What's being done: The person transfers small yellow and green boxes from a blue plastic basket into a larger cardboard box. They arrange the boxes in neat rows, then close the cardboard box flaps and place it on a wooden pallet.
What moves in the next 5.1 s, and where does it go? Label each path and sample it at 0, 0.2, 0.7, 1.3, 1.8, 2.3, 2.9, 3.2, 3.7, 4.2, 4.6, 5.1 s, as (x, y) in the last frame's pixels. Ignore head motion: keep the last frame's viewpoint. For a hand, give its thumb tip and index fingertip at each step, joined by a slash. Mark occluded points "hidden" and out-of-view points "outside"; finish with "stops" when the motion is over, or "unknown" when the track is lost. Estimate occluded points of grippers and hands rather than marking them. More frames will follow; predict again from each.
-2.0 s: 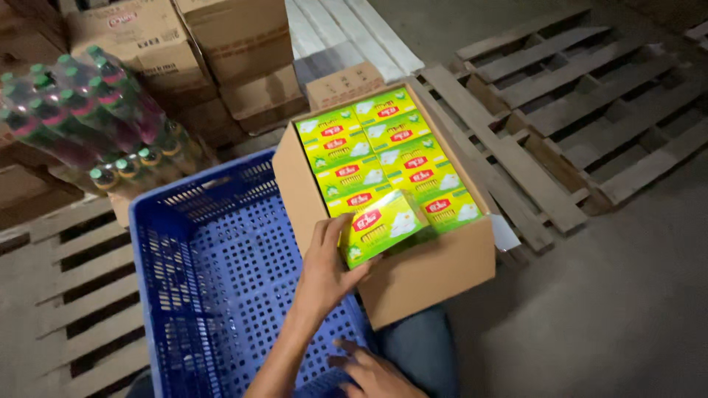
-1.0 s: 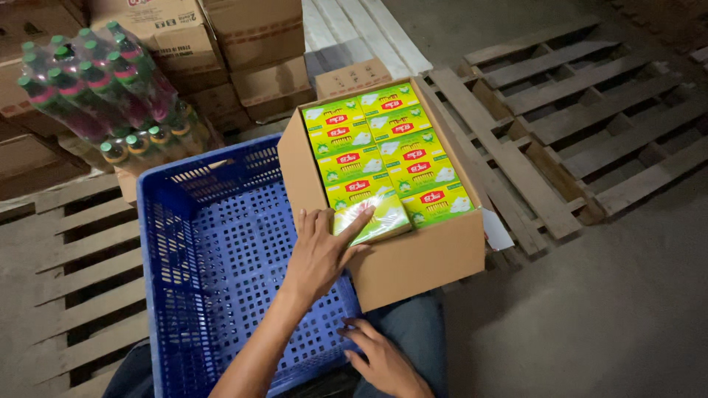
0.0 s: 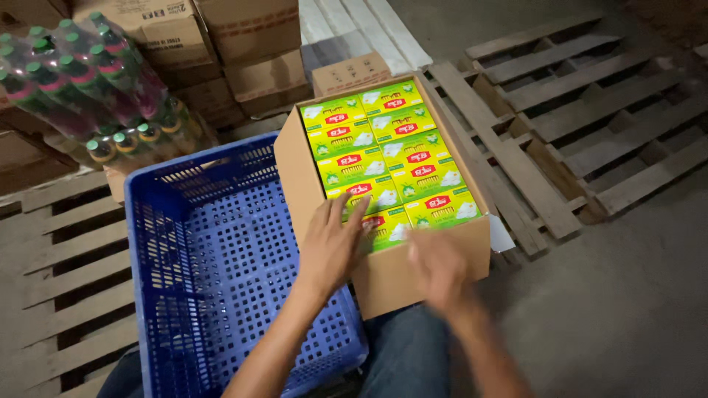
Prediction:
small yellow and green box: (377, 231) (379, 232) (379, 232) (379, 232) (379, 232) (379, 232) (379, 232) (380, 231) (428, 225) (420, 222) (422, 223) (446, 225)
white cardboard carton with red logos: (385, 177) (385, 177) (385, 177) (385, 177) (385, 177) (381, 179) (387, 176) (388, 171) (408, 169) (404, 169) (406, 169) (414, 177)
left hand: (369, 229)/(368, 199) (390, 198)/(374, 167) (391, 187)/(371, 160) (382, 165)/(362, 141) (325, 211)/(304, 195) (336, 219)/(295, 197) (331, 205)/(316, 161) (334, 204)/(338, 163) (387, 209)/(360, 167) (328, 137)/(306, 112) (328, 141)/(307, 112) (337, 158)/(320, 130)
right hand: (399, 248)/(399, 237) (413, 185)/(415, 155) (402, 175)/(411, 154) (389, 156)/(399, 124) (481, 169)/(477, 170) (492, 281)/(520, 273) (390, 239)/(419, 246) (389, 244)/(423, 241) (444, 241)/(461, 224) (438, 238)/(449, 220) (444, 239)/(453, 222) (470, 238)/(469, 222)

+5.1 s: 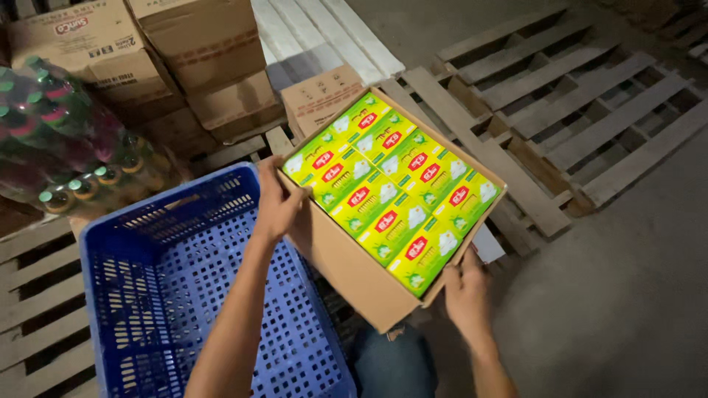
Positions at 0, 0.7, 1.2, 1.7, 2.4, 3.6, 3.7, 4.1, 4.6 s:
small yellow and green box: (426, 254) (473, 251) (479, 257) hidden hidden hidden hidden hidden hidden
white cardboard carton with red logos: (391, 199) (396, 209) (401, 209) (394, 210) (407, 209) (406, 209) stops
left hand: (305, 191)/(284, 163) (333, 252)/(289, 227) (406, 290)/(396, 244) (393, 296)/(386, 252) (254, 237)/(266, 222) (408, 244)/(385, 208) (413, 253)/(381, 212) (407, 250)/(388, 216) (355, 228)/(358, 196)
right hand: (454, 264)/(451, 246) (515, 239)/(507, 227) (592, 242)/(591, 221) (404, 253)/(425, 222) (421, 246)/(431, 221) (457, 195)/(445, 185) (463, 184)/(460, 162) (475, 155)/(505, 134) (491, 193)/(536, 190)

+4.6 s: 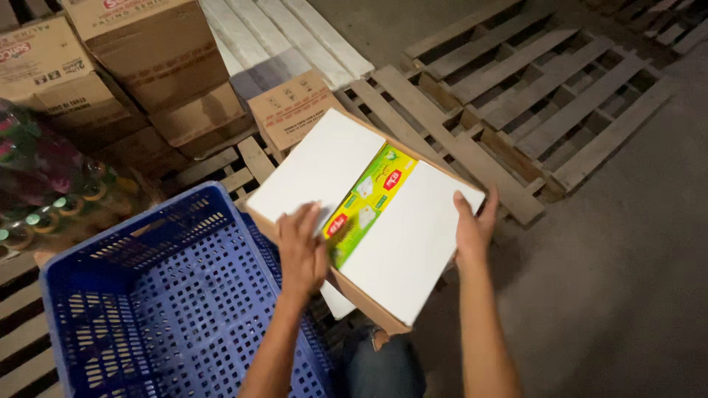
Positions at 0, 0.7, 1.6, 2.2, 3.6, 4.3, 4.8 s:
white cardboard carton with red logos: (366, 213) (362, 206) (363, 206) (359, 210) (369, 201) (363, 199) (361, 198)
left hand: (320, 237)/(318, 205) (371, 234)/(334, 197) (399, 229)/(344, 175) (378, 243)/(376, 200) (258, 330)/(243, 318) (365, 269)/(369, 256) (354, 243)/(284, 215)
right hand: (448, 191)/(493, 184) (443, 233)/(489, 238) (433, 244)/(475, 236) (413, 256)/(414, 234) (381, 209)/(376, 187) (398, 195)/(431, 167) (399, 202)/(439, 181)

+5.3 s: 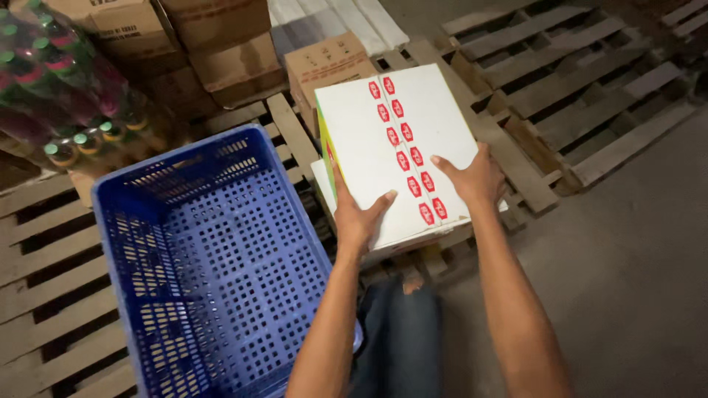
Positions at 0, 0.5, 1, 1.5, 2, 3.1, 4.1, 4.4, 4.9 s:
white cardboard carton with red logos: (405, 158) (403, 158) (407, 156) (403, 158) (405, 158) (396, 169) (477, 34) (463, 42) (432, 96)
left hand: (395, 187)/(331, 157) (403, 183)/(340, 157) (396, 190)/(333, 166) (385, 183)/(336, 174) (385, 179)/(327, 185) (396, 198)/(339, 203) (530, 67)/(469, 108) (519, 57)/(476, 98) (482, 103)/(458, 142)
right hand: (435, 163)/(473, 151) (436, 165)/(473, 155) (438, 167)/(444, 148) (443, 165)/(445, 151) (444, 168)/(449, 162) (436, 182)/(447, 168) (515, 3)/(487, 4) (484, 10)/(460, 16) (438, 61)/(412, 70)

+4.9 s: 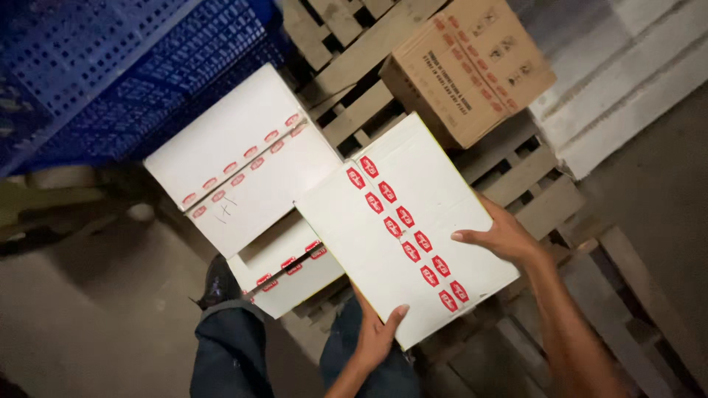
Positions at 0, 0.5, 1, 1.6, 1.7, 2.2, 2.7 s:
white cardboard carton with red logos: (409, 230) (397, 221) (397, 224) (418, 217) stops
left hand: (402, 306)/(353, 274) (391, 280)/(349, 258) (396, 278)/(358, 257) (373, 181)/(372, 146) (372, 177)/(374, 155) (366, 198)/(373, 157) (335, 217)/(358, 173)
right hand: (453, 235)/(454, 194) (436, 221)/(439, 189) (438, 225)/(450, 193) (430, 248)/(447, 267) (430, 248)/(448, 263) (429, 256)/(451, 267) (428, 264)/(480, 270)

